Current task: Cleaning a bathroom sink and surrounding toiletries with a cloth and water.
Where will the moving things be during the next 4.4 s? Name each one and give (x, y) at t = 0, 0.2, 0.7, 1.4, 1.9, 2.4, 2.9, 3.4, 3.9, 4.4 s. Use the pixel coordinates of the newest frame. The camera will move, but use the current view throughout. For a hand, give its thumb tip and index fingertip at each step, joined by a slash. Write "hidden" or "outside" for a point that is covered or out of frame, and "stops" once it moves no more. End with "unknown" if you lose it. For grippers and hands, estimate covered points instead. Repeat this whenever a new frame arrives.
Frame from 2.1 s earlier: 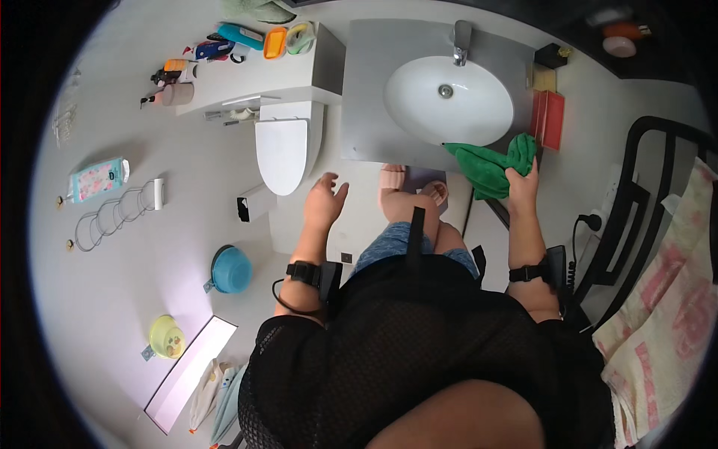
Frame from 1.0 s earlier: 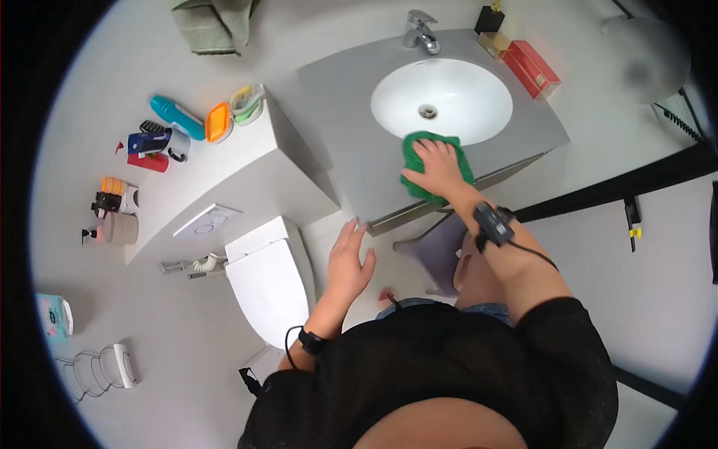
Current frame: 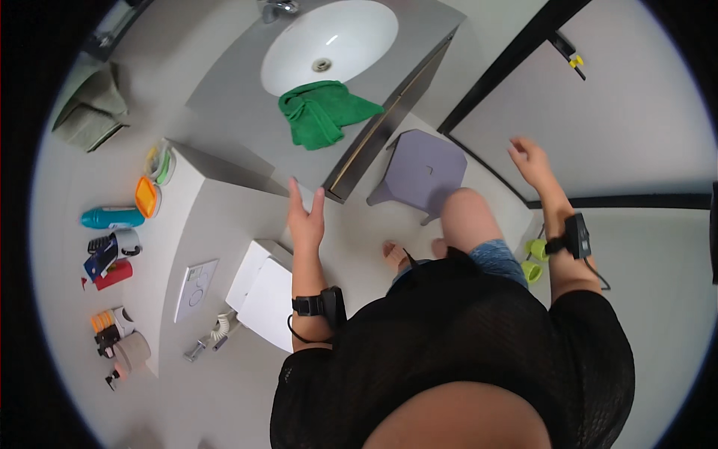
green cloth: (320, 113) (320, 113) (320, 113) (320, 118) (302, 118) (262, 116) (226, 115) (229, 73) (294, 45) (315, 67)
chrome faucet handle: (269, 4) (269, 4) (269, 4) (269, 4) outside stops
left hand: (320, 191)/(292, 176) (331, 176)/(300, 166) (330, 180)/(303, 169) (364, 113)/(334, 92) (325, 111)/(300, 97) unknown
right hand: (510, 149)/(513, 141) (536, 226)/(540, 224) (485, 158)/(486, 150) (386, 31)/(379, 33) outside (296, 44)/(300, 44) (319, 29)/(324, 31) (348, 8)/(355, 12) (350, 20)/(356, 25) (316, 39)/(312, 54)

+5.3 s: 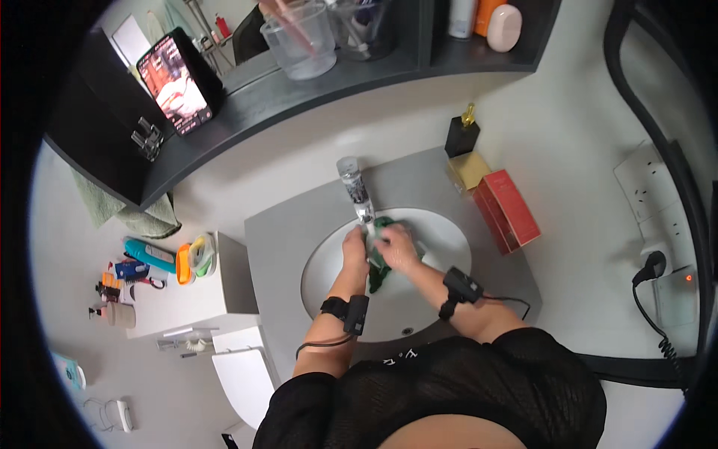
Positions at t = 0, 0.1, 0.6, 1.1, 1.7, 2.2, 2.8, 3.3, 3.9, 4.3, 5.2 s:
green cloth: (379, 256) (381, 257) (385, 260) (384, 263) (387, 260) (410, 268) (402, 275) (381, 264) (406, 259) (391, 240) (386, 263)
left hand: (360, 229)/(363, 230) (363, 219)/(371, 220) (359, 248)/(363, 252) (366, 290)/(358, 280) (342, 296)/(340, 293) (332, 299)/(329, 294) (333, 301)/(328, 295) (351, 256)/(358, 257) (395, 281)/(389, 268) (356, 264)/(340, 260) (344, 258)/(343, 264)
right hand: (376, 234)/(382, 229) (384, 248)/(389, 241) (394, 255)/(404, 261) (406, 269)/(410, 264) (392, 287)/(376, 271) (415, 264)/(411, 243) (396, 273)/(399, 259) (395, 232)/(388, 236) (437, 238)/(430, 215) (446, 228)/(446, 210) (437, 232)/(437, 221)

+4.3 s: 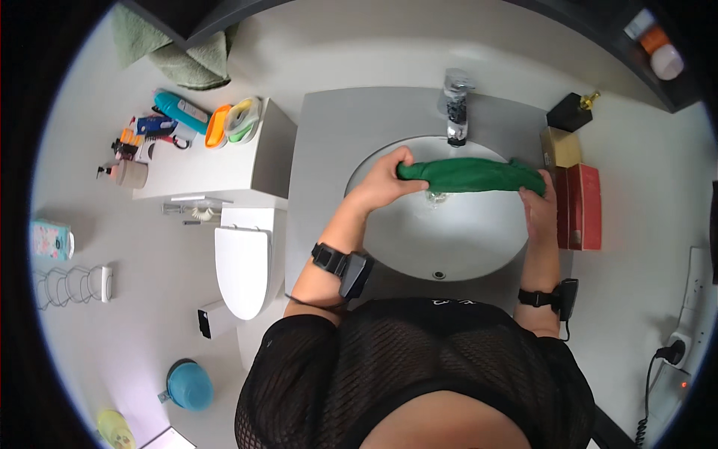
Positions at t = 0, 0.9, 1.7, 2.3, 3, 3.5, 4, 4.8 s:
green cloth: (471, 175) (461, 197) (468, 193) (427, 193) (447, 210) (463, 208) (440, 189) (436, 199)
left hand: (421, 182)/(407, 171) (411, 171)/(405, 176) (396, 165)/(394, 159) (404, 188)/(396, 181) (421, 222)/(427, 187) (482, 226)/(473, 216) (410, 190)/(398, 186) (452, 182)/(439, 182)
right hand: (522, 190)/(530, 173) (516, 190)/(521, 179) (535, 184)/(536, 166) (424, 151)/(426, 152) (467, 189)/(480, 181) (471, 186)/(457, 191) (459, 173)/(468, 172) (449, 173)/(438, 177)

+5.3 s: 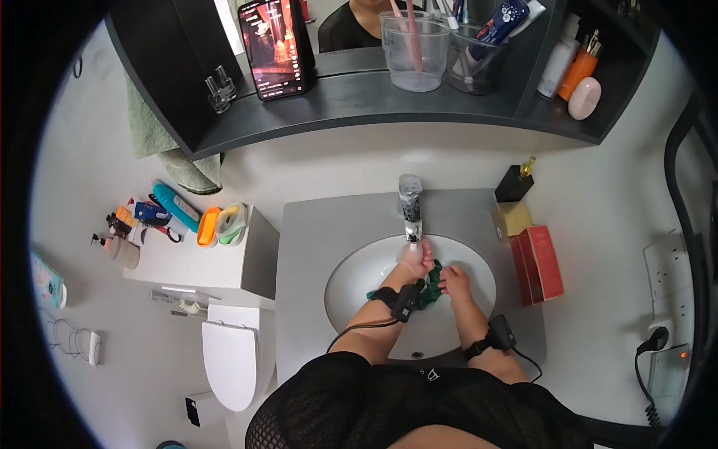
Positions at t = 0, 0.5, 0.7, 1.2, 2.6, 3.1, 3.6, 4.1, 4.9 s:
left hand: (424, 237)/(425, 246) (396, 267)/(391, 284) (387, 281)/(382, 287) (383, 307)/(378, 290) (379, 314)/(369, 291) (383, 313)/(373, 289) (350, 300)/(376, 288) outside outside
right hand: (441, 267)/(444, 266) (406, 239)/(406, 247) (398, 257)/(404, 265) (434, 294)/(434, 284) unknown

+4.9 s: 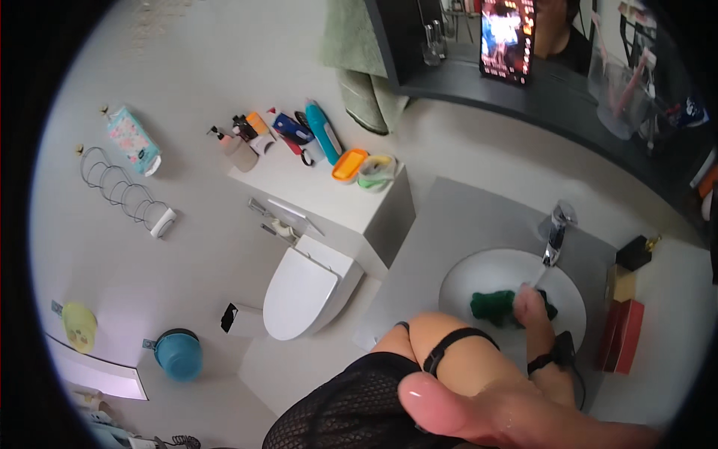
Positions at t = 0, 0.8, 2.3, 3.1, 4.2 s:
right hand: (523, 285)/(526, 299) (519, 265)/(512, 277) outside (511, 270)/(511, 282) (517, 293)/(507, 293)

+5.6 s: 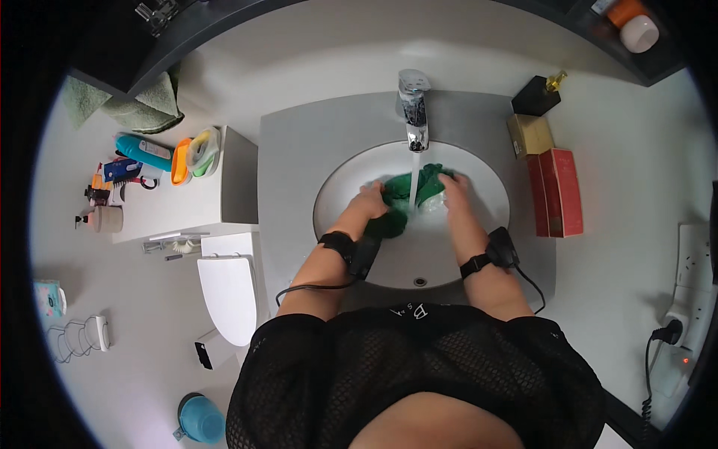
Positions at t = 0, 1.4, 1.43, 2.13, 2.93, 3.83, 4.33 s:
green cloth: (406, 194) (446, 192) (443, 191) (424, 209) (405, 205) (424, 211) (421, 202)
left hand: (390, 208)/(379, 187) (382, 173)/(380, 182) (381, 171)/(378, 180) (422, 214)/(424, 202) (389, 234)/(380, 206) (427, 184)/(416, 193) (414, 220)/(417, 198)
right hand: (443, 174)/(446, 173) (463, 148)/(461, 149) (445, 157)/(447, 154) (434, 192)/(427, 219) (432, 183)/(443, 179) (428, 179)/(422, 180) (440, 187)/(434, 200)

